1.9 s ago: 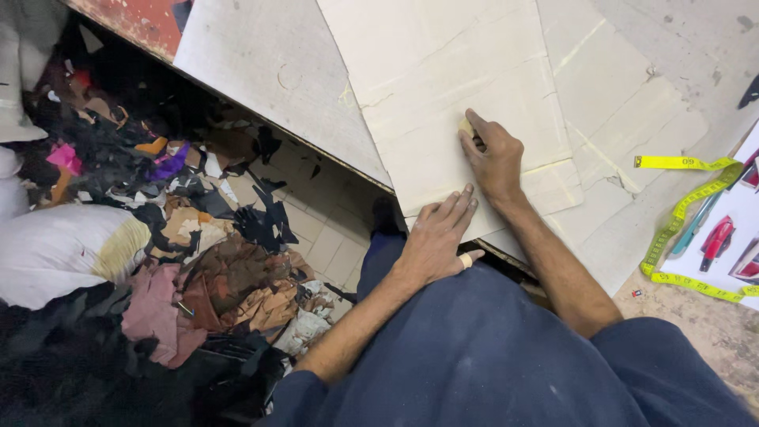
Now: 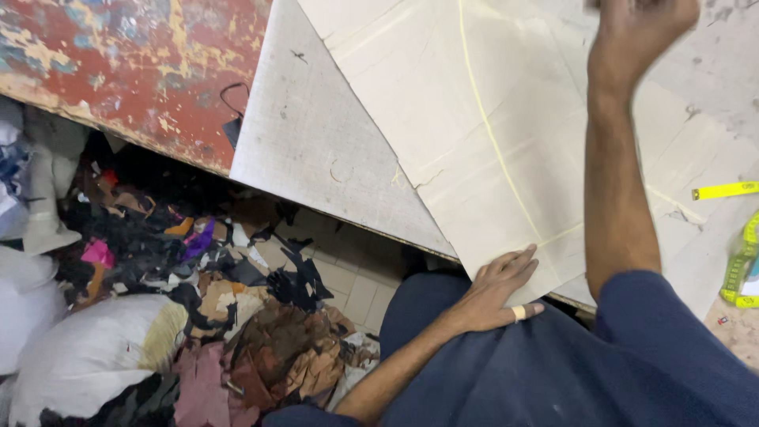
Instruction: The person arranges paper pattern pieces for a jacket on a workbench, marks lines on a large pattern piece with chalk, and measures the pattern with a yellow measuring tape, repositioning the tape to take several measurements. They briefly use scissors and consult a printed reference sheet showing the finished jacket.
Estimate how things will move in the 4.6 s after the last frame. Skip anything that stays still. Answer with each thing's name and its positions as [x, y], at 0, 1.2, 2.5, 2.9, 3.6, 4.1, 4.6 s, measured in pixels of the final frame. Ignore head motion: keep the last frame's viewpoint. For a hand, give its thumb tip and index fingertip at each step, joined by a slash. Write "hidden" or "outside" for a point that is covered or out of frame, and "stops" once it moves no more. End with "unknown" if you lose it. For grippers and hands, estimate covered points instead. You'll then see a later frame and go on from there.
beige pattern piece with one curved chalk line: [486, 113] [442, 71] [446, 76] [460, 96] [478, 88] [494, 92] [497, 89]
yellow tailor's chalk: hidden [667, 235] [713, 251] [725, 257] stops
left hand: [540, 307]/[536, 261] [541, 236]/[512, 212] [539, 221]/[530, 210] [543, 215]/[540, 208] [569, 230]/[567, 236] [592, 227]/[593, 234] [569, 205]/[571, 200]

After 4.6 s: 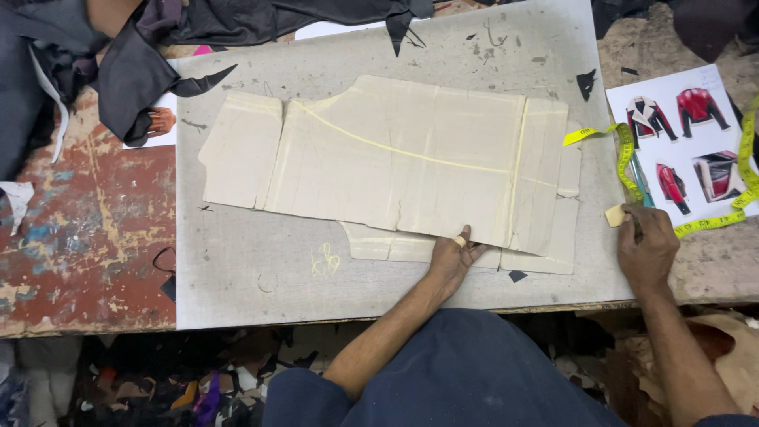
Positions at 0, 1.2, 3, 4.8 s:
beige pattern piece with one curved chalk line: [391, 160] [397, 167] hidden [243, 165]
yellow tailor's chalk: [614, 216] [615, 215] [621, 216] [632, 207]
left hand: [468, 227]/[473, 222] [454, 220]/[464, 214] [236, 193]/[218, 184] unknown
right hand: [629, 216]/[626, 208] [639, 228]/[629, 215] [632, 222]/[629, 207] [653, 128]/[647, 107]

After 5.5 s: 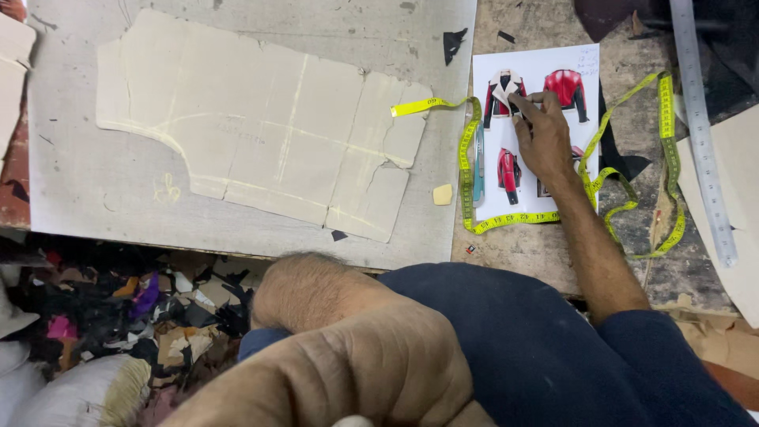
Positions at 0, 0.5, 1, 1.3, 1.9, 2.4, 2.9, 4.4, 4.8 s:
printed jacket reference sheet: [528, 136] [528, 136] [528, 136] [528, 136] [528, 136] [521, 149] [535, 60] [525, 59] [524, 59]
yellow measuring tape: [534, 218] [534, 218] [534, 218] [555, 219] [543, 236] [533, 242] [549, 217] [543, 212] [543, 212]
right hand: [517, 121]/[511, 98] [511, 123]/[507, 94] [555, 161]/[569, 132] [595, 192]/[614, 167] [557, 221]/[590, 198] [554, 221]/[592, 202] [590, 185]/[641, 153] [575, 112]/[630, 74] [573, 112]/[628, 77]

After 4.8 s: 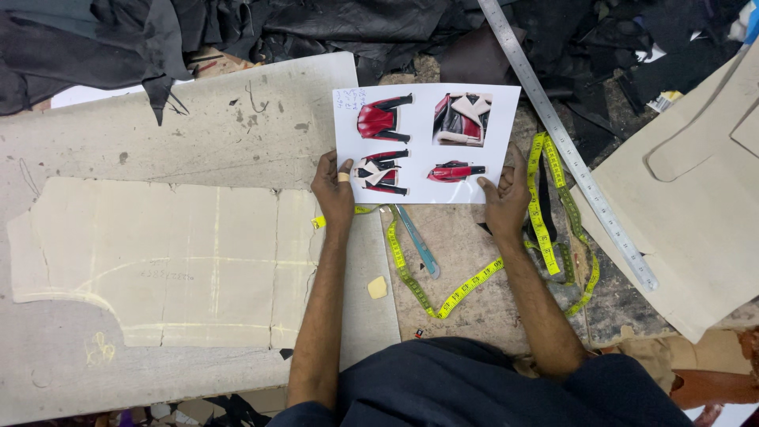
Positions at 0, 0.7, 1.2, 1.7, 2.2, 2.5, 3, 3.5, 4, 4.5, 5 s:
left hand: [347, 162]/[344, 153] [347, 161]/[344, 153] [347, 162]/[344, 153] [346, 162]/[342, 153] [346, 162]/[342, 153] [345, 162]/[342, 153] [346, 162]/[342, 153] [347, 162]/[343, 152] [348, 160]/[341, 148] [315, 271]/[299, 253] [347, 326]/[311, 306]
right hand: [480, 180]/[514, 145] [480, 180]/[514, 145] [480, 180]/[513, 145] [479, 180]/[512, 145] [478, 179]/[512, 143] [479, 179]/[512, 143] [480, 179]/[512, 144] [479, 179]/[512, 143] [479, 180]/[512, 146] [485, 181]/[510, 152] [393, 293]/[379, 272]

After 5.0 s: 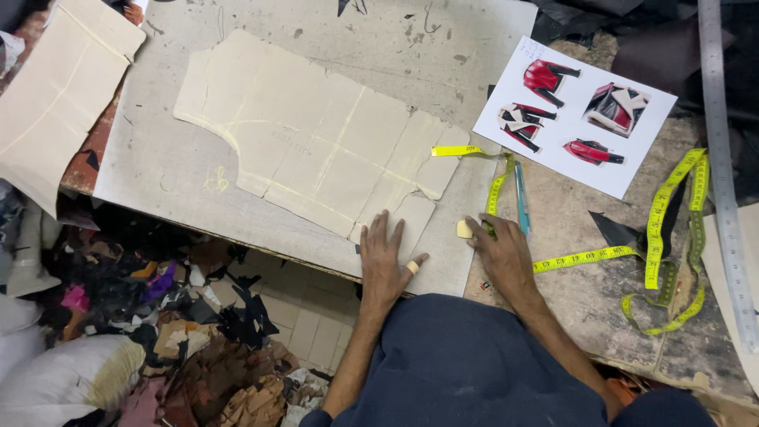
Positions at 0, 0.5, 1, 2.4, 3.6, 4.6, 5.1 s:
beige pattern piece with deep armhole and cracked hem: [320, 136] [324, 146] [305, 136] [310, 145] [322, 131] stops
yellow tailor's chalk: [465, 229] [464, 233] [456, 234] [428, 243] [363, 213] [314, 154] [280, 119]
left hand: [421, 254]/[398, 223] [412, 244]/[412, 226] [357, 257]/[358, 242] [400, 267]/[370, 232] [403, 269]/[374, 232] [386, 265]/[376, 231] [379, 254]/[381, 233]
right hand: [475, 245]/[472, 219] [471, 247]/[476, 226] [458, 245]/[461, 221] [432, 249]/[429, 229] [374, 218]/[368, 204] [322, 162]/[319, 146] [289, 128]/[286, 113]

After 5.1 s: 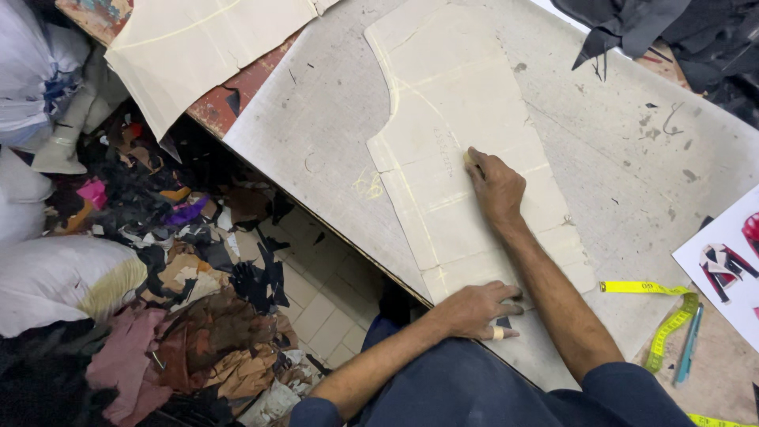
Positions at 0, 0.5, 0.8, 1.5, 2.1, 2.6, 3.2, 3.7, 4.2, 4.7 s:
beige pattern piece with deep armhole and cracked hem: [474, 160] [474, 160] [474, 160] [474, 160] [456, 165] [464, 171] stops
yellow tailor's chalk: [468, 157] [441, 102] [420, 60] [433, 18] [632, 379] [636, 382] stops
printed jacket reference sheet: [729, 261] [729, 261] [729, 261] [729, 261] [729, 261] [729, 261] [729, 261] [729, 261] [718, 284] [719, 286]
left hand: [516, 337]/[518, 312] [514, 336]/[521, 319] [511, 337]/[523, 323] [507, 325]/[517, 314] [513, 324]/[519, 313] [514, 318]/[520, 309] [512, 317]/[517, 308] [549, 332]/[550, 319] [577, 333]/[581, 324] [586, 332]/[590, 324]
right hand: [466, 166]/[473, 150] [441, 111]/[446, 94] [420, 69]/[424, 51] [435, 35]/[445, 9] [625, 386]/[646, 381] [628, 390]/[648, 381] [623, 387]/[636, 379] outside outside outside

